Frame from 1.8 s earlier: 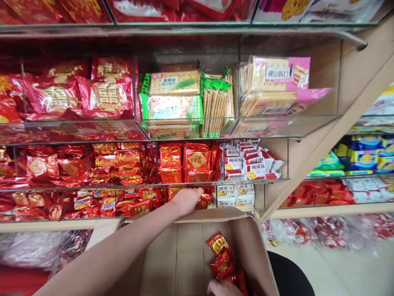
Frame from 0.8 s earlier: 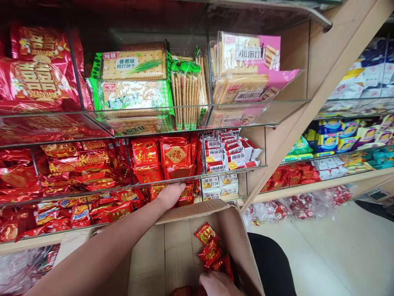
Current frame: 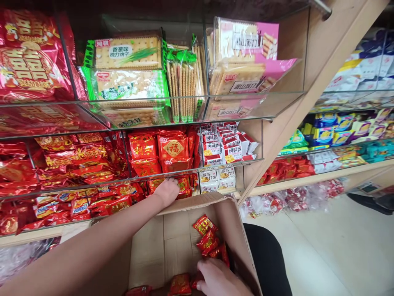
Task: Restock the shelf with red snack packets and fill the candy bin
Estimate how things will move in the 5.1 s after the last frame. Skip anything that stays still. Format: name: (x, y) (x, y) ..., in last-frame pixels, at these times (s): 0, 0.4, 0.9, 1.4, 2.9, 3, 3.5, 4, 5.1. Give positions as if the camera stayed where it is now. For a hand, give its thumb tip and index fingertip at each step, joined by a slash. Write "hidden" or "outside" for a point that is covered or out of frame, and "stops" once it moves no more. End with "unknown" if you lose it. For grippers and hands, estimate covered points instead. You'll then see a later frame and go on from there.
small stack of red snack packets: (180, 284) (180, 284) (182, 285) (186, 283) (185, 249) (185, 246) (174, 218) (204, 236) (183, 188)
left hand: (176, 188)/(176, 191) (153, 222)/(163, 216) unknown
right hand: (202, 286)/(200, 276) (202, 288)/(201, 280) (203, 290)/(201, 279) (203, 285)/(198, 269) (203, 255)/(198, 245) (201, 251)/(201, 235) (201, 251)/(200, 237) (201, 248)/(201, 238) (194, 278)/(189, 280)

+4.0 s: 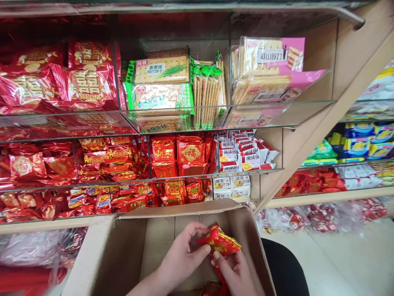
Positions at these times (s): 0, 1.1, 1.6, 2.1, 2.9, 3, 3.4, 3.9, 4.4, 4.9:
small stack of red snack packets: (220, 241) (197, 190) (199, 192) (197, 190) (199, 190) (199, 190) (195, 190) stops
red snack packet bunch: (147, 293) (147, 293) (147, 293) (147, 293) (147, 293) (147, 293) (147, 293) (166, 281) (187, 266) (198, 263)
left hand: (212, 248)/(210, 231) (193, 192)/(195, 186) (191, 186)/(196, 185) (189, 190)/(189, 191) (193, 190)/(195, 191) (194, 190)/(195, 192) (181, 249)/(188, 245) unknown
right hand: (216, 253)/(215, 243) (207, 284)/(201, 284) (209, 287)/(202, 280) (211, 288)/(204, 281) (211, 290)/(208, 285) (212, 289)/(209, 284) (212, 293)/(211, 287) outside/(211, 290) (195, 270)/(193, 253) (202, 263)/(200, 260)

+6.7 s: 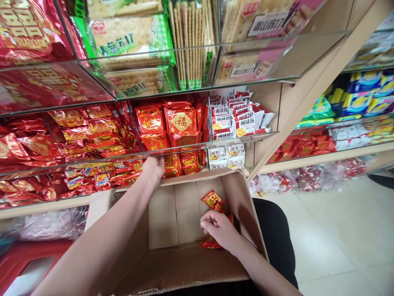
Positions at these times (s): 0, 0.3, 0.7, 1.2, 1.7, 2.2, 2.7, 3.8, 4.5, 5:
red snack packet with barcode: hidden hidden hidden hidden hidden (184, 229) (178, 217) (183, 167) (186, 168) (187, 167)
right hand: (202, 222)/(202, 226) (201, 225)/(201, 228) (200, 228)/(200, 231) (206, 252)/(202, 244) (208, 246)/(200, 241) (191, 219)/(185, 210) (187, 227)/(182, 222) (192, 168)/(188, 165) (189, 167)/(190, 167) (196, 212)/(201, 215)

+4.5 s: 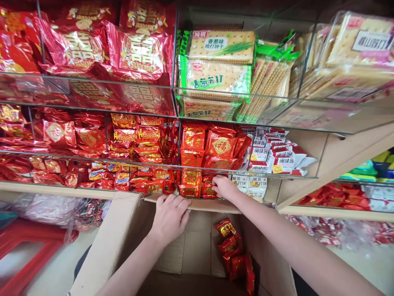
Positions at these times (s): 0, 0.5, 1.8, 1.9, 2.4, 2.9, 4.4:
red and gold snack packet: (225, 228) (221, 227) (218, 232) (219, 238) (220, 247) (218, 249) (214, 248)
left hand: (188, 208)/(192, 203) (189, 207)/(192, 201) (187, 209)/(191, 202) (187, 209)/(190, 202) (186, 208)/(190, 203) (187, 208)/(190, 202) (229, 181)/(220, 173)
right hand: (213, 186)/(214, 185) (220, 240)/(223, 244) (234, 225)/(234, 232) (233, 227)/(235, 236) (230, 231)/(233, 240) stops

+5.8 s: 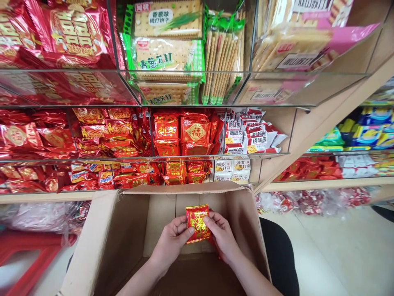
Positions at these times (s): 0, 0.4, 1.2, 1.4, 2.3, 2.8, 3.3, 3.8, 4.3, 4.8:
red and gold snack packet: (198, 224) (198, 224) (197, 215) (195, 200) (192, 185) (205, 173) (204, 169) (209, 166) stops
left hand: (196, 229)/(196, 218) (194, 229)/(195, 219) (193, 219)/(193, 206) (191, 205)/(188, 192) (192, 190)/(187, 182) (201, 172)/(196, 169) (203, 171)/(199, 169) (205, 167)/(207, 163) (215, 171)/(214, 168) (209, 167)/(209, 167)
right hand: (206, 218)/(203, 219) (207, 218)/(204, 221) (215, 211)/(206, 216) (215, 210)/(207, 214) (214, 216)/(208, 216) (211, 216)/(208, 219) (211, 214)/(207, 217) (209, 213)/(206, 218) (207, 214)/(204, 217) (205, 215)/(202, 218)

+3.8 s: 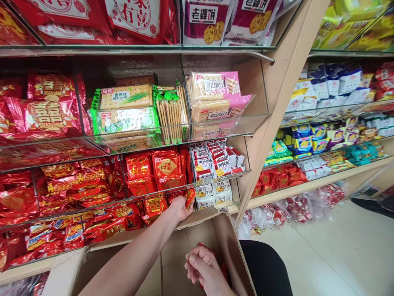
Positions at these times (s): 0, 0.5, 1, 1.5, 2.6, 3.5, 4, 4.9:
left hand: (186, 198)/(188, 194) (195, 202)/(194, 198) (190, 198)/(190, 198) unknown

